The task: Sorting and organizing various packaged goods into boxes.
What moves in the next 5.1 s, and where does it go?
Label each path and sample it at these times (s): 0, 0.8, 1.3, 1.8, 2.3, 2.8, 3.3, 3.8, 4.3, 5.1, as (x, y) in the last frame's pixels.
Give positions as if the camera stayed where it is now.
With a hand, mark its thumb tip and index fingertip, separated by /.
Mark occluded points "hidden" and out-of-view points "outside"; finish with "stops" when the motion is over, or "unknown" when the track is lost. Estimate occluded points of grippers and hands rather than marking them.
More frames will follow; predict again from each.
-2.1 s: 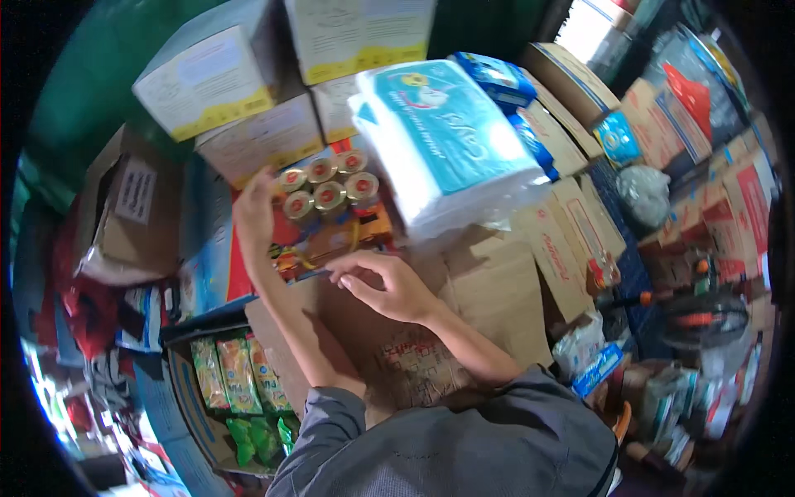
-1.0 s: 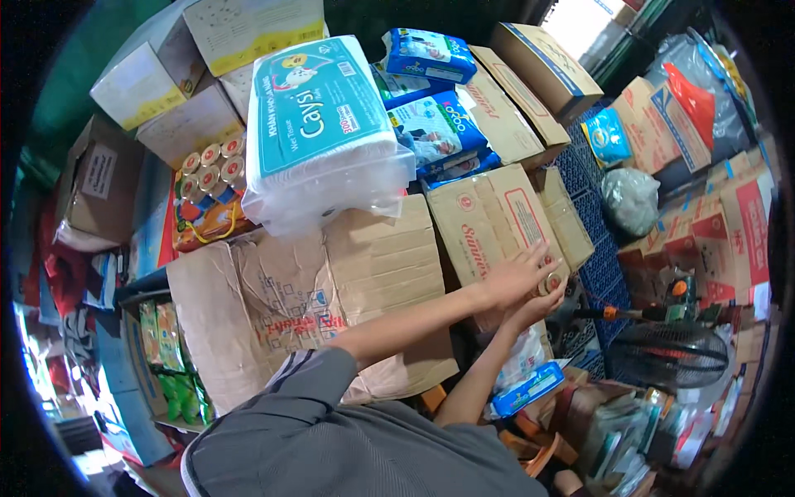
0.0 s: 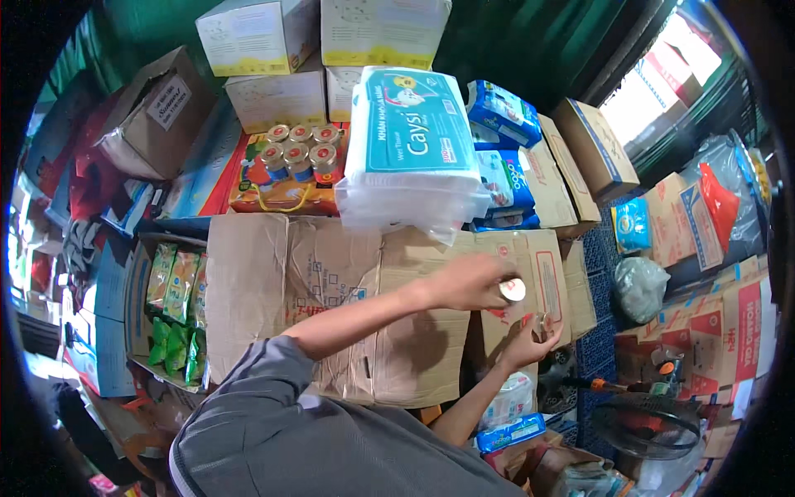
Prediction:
small jar with gold lid: (511, 290) (202, 136) (248, 137) (251, 148) (255, 143) stops
small jar with gold lid: (542, 329) (243, 247) (224, 172) (238, 166) (247, 157) (253, 156) (252, 156) (250, 163) stops
flattened brown cardboard sheet: (342, 298) (342, 298) (342, 298) (342, 298) (342, 298) (342, 298) (342, 298) (342, 298) (347, 306) (358, 300)
left hand: (505, 308)/(515, 277) (218, 152)/(204, 121) (263, 146)/(251, 130) (245, 141)/(254, 142) (254, 148)/(255, 135) (260, 144)/(256, 139) (251, 140)/(256, 145) (206, 138)/(213, 126) (236, 225)/(234, 206) (201, 305)/(189, 289)
right hand: (534, 315)/(561, 321) (283, 265)/(278, 234) (249, 197)/(243, 167) (257, 195)/(251, 163) (257, 194)/(260, 154) (249, 207)/(264, 159) (250, 214)/(259, 168) (272, 297)/(265, 270) (265, 319)/(266, 284) (289, 339)/(277, 325)

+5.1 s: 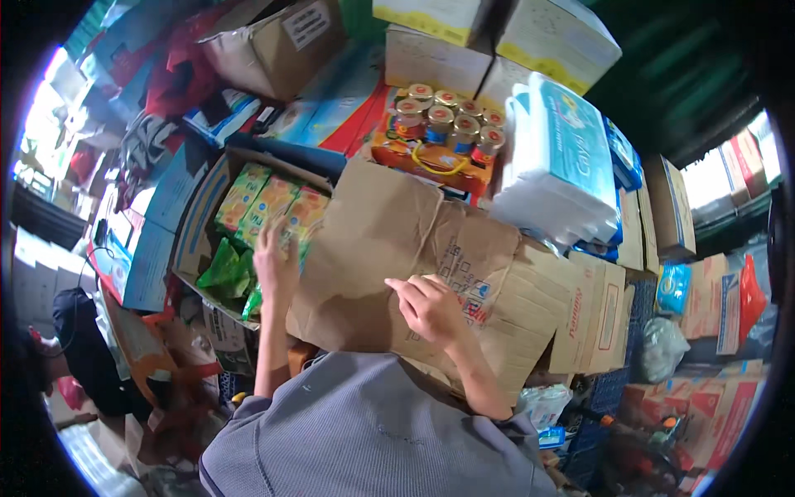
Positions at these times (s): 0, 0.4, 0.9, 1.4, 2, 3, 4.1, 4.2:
green snack pack: (302, 221) (302, 221) (302, 221) (292, 241) (298, 230) (397, 215) (572, 361) (575, 360)
left hand: (292, 239)/(283, 219) (253, 277)/(242, 262) (259, 272)/(246, 252) (257, 260)/(258, 247) (279, 245)/(280, 236) (276, 237)/(308, 233) (547, 374)/(552, 368) (550, 365)/(558, 356)
right hand: (396, 299)/(389, 283) (354, 306)/(338, 291) (312, 307)/(301, 295) (298, 223)/(300, 213) (301, 213)/(309, 200) (410, 288)/(466, 258) (590, 367)/(594, 375) (593, 367)/(595, 376)

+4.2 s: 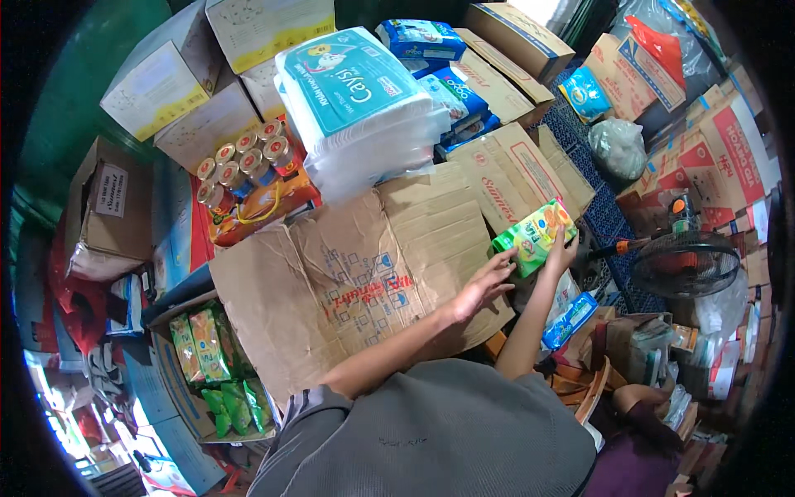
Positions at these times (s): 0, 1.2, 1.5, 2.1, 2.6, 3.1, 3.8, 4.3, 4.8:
flattened brown cardboard sheet: (354, 280) (360, 290) (361, 291) (371, 293) (351, 299) (349, 299) (350, 303) (352, 302) (348, 296)
left hand: (508, 269)/(515, 250) (263, 330)/(238, 319) (279, 320)/(251, 315) (294, 308)/(283, 300) unknown
right hand: (562, 224)/(574, 226) (417, 239)/(432, 207) (411, 244)/(429, 212) (397, 250)/(408, 217) (373, 270)/(390, 221) (360, 270)/(370, 232) (382, 281)/(393, 250) (382, 288)/(382, 262) (371, 295)/(365, 272)

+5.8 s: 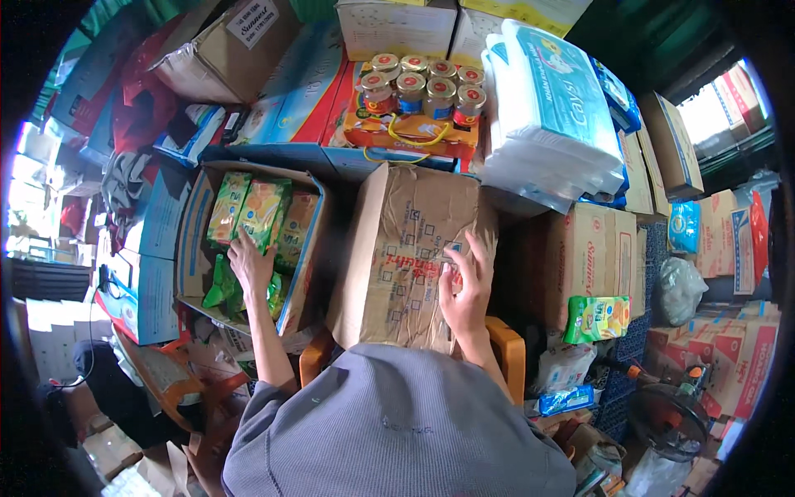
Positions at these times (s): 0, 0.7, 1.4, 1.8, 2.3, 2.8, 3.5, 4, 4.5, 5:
green snack pack: (261, 214) (263, 207) (268, 208) (270, 210) (265, 208) (391, 237) (590, 267) (601, 267) (598, 273) (607, 276)
left hand: (272, 247)/(237, 225) (272, 229)/(251, 202) (262, 235)/(261, 211) (263, 238)/(259, 222) (251, 232)/(246, 233) (359, 296)/(364, 292) (524, 272)/(526, 275) (573, 283)/(572, 280) (577, 295)/(581, 277) (545, 365)/(545, 356)
right hand: (447, 269)/(449, 254) (280, 234)/(276, 221) (258, 235)/(258, 240) (259, 225)/(257, 236) (261, 233)/(268, 231) (378, 249)/(421, 203) (610, 275)/(631, 278) (635, 271)/(634, 274) (629, 277)/(626, 283) (643, 288)/(639, 286)

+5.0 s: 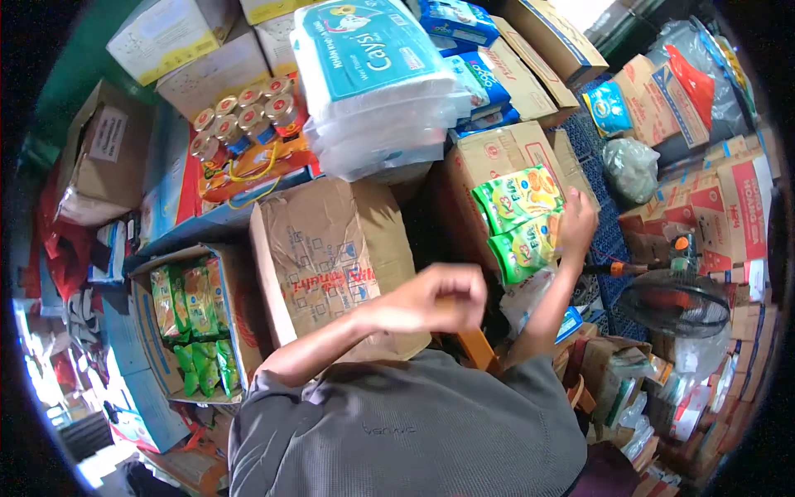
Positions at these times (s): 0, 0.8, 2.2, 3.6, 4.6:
green snack pack: (168, 301) (168, 301) (167, 297) (193, 280) (487, 182)
left hand: (471, 328)/(471, 317) outside (172, 300)/(154, 296) (214, 330)/(174, 296) (441, 219)/(416, 176)
right hand: (574, 190)/(570, 189) (407, 172)/(400, 164) (255, 323)/(243, 305) (201, 327)/(212, 281) (519, 189)/(553, 174)

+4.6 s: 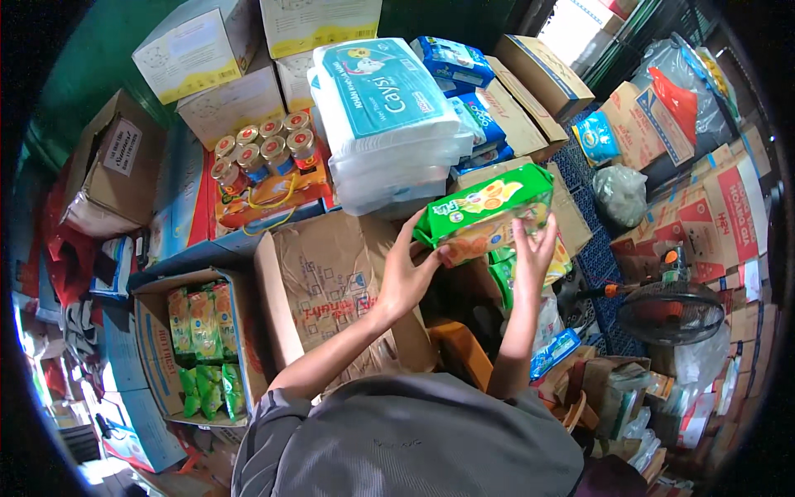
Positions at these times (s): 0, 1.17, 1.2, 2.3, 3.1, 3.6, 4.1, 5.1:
green snack pack: (487, 214) (497, 189) stops
green snack pack: (226, 319) (226, 319) (226, 319) (226, 319) (238, 332) (239, 330) (237, 330) (221, 323)
left hand: (447, 248)/(423, 210) (484, 232)/(469, 200) (484, 232)/(469, 201) (195, 345)/(200, 332) (218, 340)/(222, 337) (226, 339)/(229, 335) (227, 338)/(229, 333) (215, 348)/(219, 339)
right hand: (516, 219)/(546, 204) (527, 189)/(533, 179) (527, 191)/(533, 180) (300, 332)/(288, 315) (229, 312)/(221, 290) (235, 314)/(234, 304) (227, 308)/(224, 299) (207, 316)/(203, 307)

